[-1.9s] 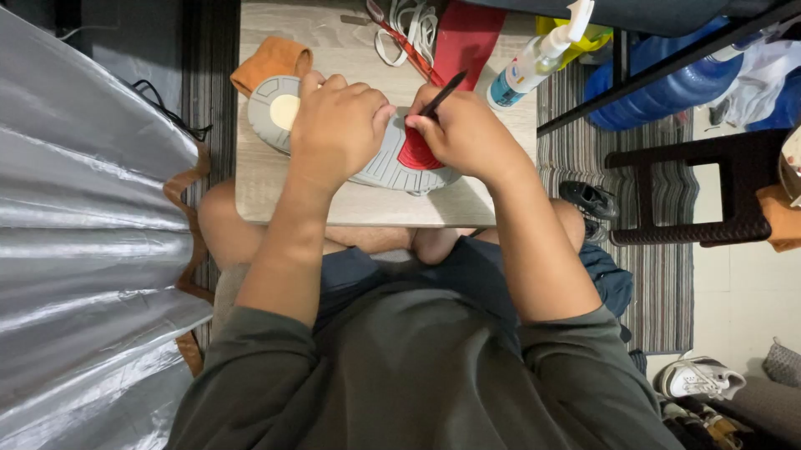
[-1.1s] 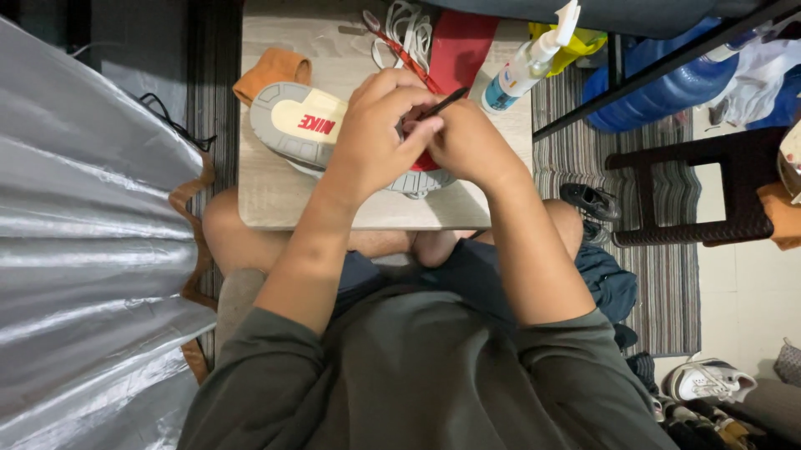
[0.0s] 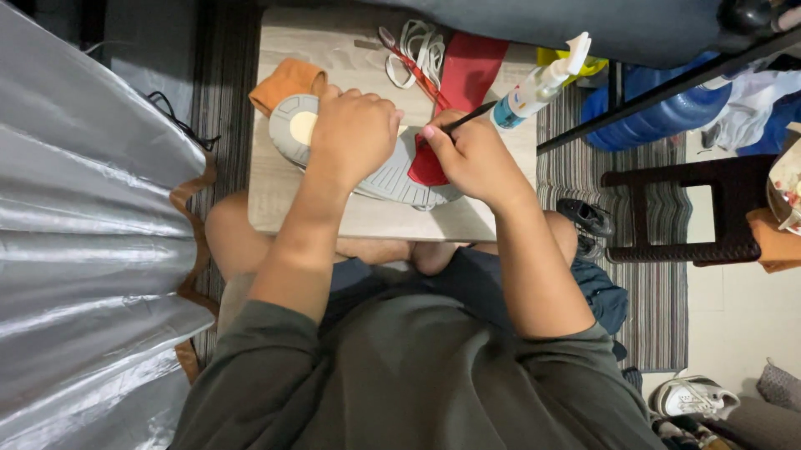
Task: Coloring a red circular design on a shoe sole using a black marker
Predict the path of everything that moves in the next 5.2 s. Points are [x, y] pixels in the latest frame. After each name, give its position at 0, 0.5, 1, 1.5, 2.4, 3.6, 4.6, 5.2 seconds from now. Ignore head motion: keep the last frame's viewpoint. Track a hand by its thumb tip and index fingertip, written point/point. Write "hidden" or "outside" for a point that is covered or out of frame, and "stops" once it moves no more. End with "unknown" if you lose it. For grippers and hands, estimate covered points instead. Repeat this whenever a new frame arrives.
black marker: [458, 122] [459, 126] [465, 119] [440, 124] [451, 118] [476, 154] [467, 155] [469, 150]
left hand: [399, 111]/[387, 124] [406, 116]/[384, 120] [403, 113]/[386, 122] [403, 114]/[387, 124] [402, 113]/[386, 124] [403, 113]/[387, 125] [450, 145]/[453, 119] [478, 162]/[476, 146]
right hand: [427, 127]/[424, 136] [428, 134]/[431, 138] [433, 125]/[434, 130] [417, 133]/[419, 135] [423, 128]/[424, 132] [448, 141]/[450, 157] [434, 157]/[445, 158] [458, 163]/[457, 156]

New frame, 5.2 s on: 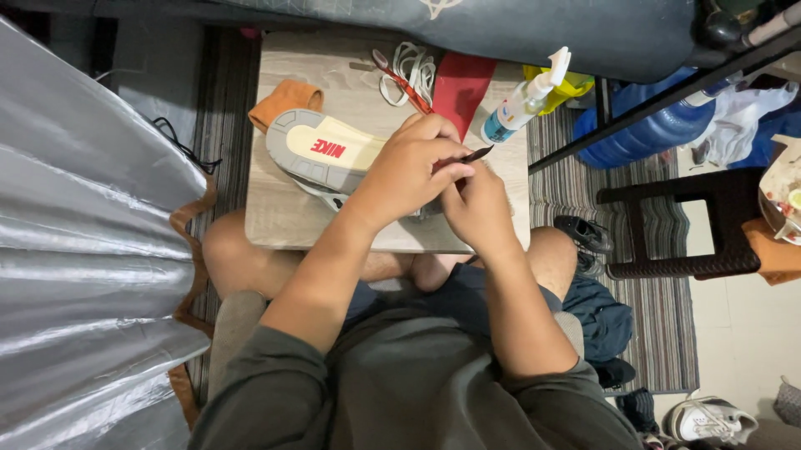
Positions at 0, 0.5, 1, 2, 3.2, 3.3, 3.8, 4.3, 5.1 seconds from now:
black marker: [461, 161] [464, 161] [468, 177] [445, 172] [434, 160] [436, 163] [430, 159] [446, 176] [469, 146]
left hand: [470, 172]/[467, 156] [471, 173]/[471, 158] [401, 141]/[391, 130] [399, 135]/[388, 142] stops
right hand: [450, 175]/[449, 168] [457, 167]/[455, 165] [446, 174]/[447, 178] [416, 177]/[420, 180] [407, 161]/[414, 169] [408, 163]/[415, 172] [407, 159]/[416, 165] [422, 177]/[430, 183] [445, 157]/[441, 157]

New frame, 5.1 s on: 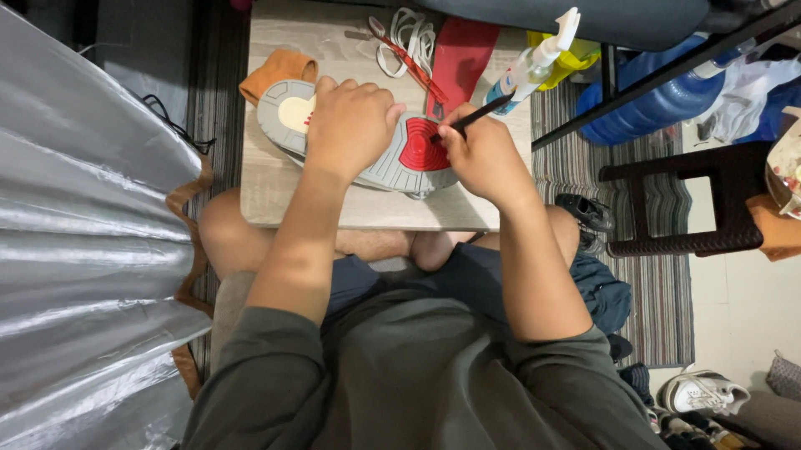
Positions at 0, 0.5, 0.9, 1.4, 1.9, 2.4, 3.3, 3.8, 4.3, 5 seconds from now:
black marker: [472, 117] [456, 103] [438, 106] [443, 98] [477, 127] [452, 140] [426, 127] [465, 133] [468, 144] [456, 137]
right hand: [447, 130]/[443, 130] [434, 120]/[427, 123] [420, 124]/[412, 126] [429, 119]/[416, 123] [438, 139]/[445, 147] [417, 152]/[425, 160] [396, 139]/[409, 150] [418, 151]/[413, 147] [443, 139]/[441, 140] [429, 135]/[432, 143]

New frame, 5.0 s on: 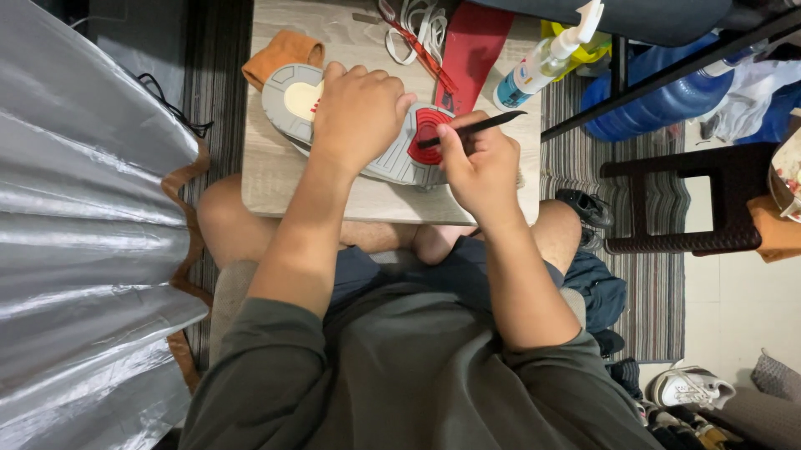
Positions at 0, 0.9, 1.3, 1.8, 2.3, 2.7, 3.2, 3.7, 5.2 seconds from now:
black marker: [471, 129] [433, 116] [447, 127] [471, 137] [490, 118] [487, 98] [457, 86] [466, 86] [452, 136]
right hand: [442, 126]/[445, 135] [414, 123]/[431, 135] [423, 130]/[426, 139] [447, 141]/[449, 143] [468, 128]/[467, 125] [466, 111]/[458, 112] [440, 106]/[429, 107] [442, 105]/[434, 108] [415, 146]/[420, 153]

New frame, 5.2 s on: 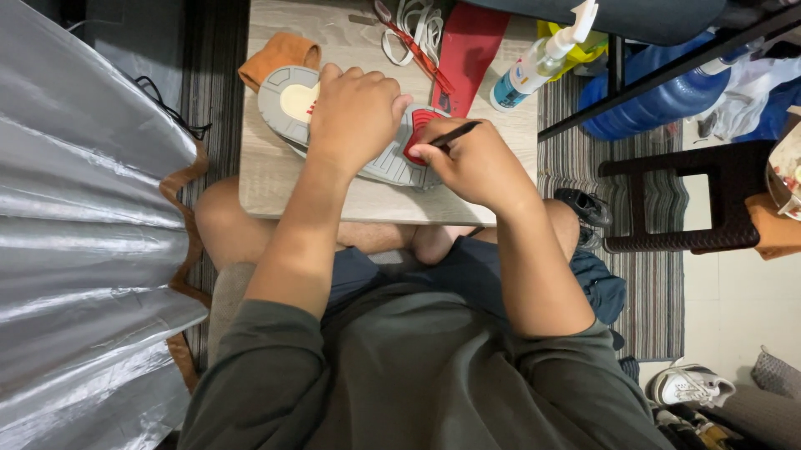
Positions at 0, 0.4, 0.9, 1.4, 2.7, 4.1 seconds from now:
black marker: [448, 138] [440, 122] [458, 136] [477, 134] [503, 86] [474, 105]
right hand: [412, 148]/[417, 155] [405, 135]/[412, 142] [414, 144]/[422, 156] [441, 143]/[438, 146] [469, 89]/[445, 105] [455, 111]/[448, 112]

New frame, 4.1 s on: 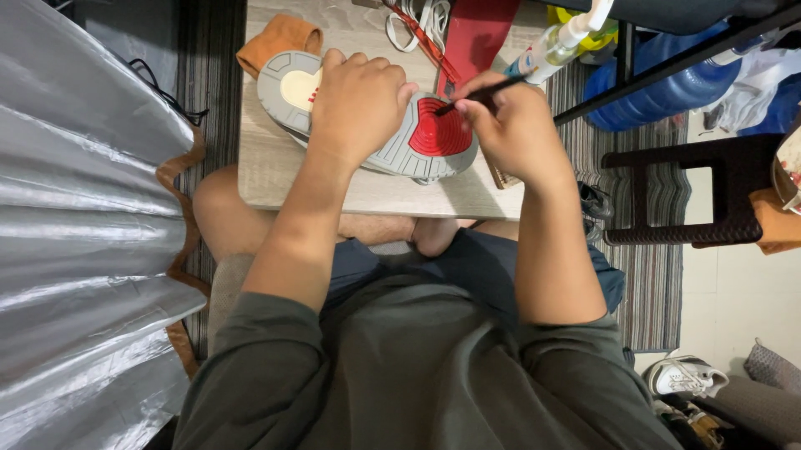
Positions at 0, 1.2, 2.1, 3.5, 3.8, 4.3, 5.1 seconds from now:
black marker: [483, 94] [461, 77] [445, 88] [464, 88] [456, 89] [487, 95] [494, 131]
right hand: [464, 100]/[456, 101] [447, 89]/[445, 90] [433, 97]/[430, 102] [444, 98]/[438, 104] [434, 100]/[425, 105] [460, 100]/[454, 107] [465, 119]/[462, 134]

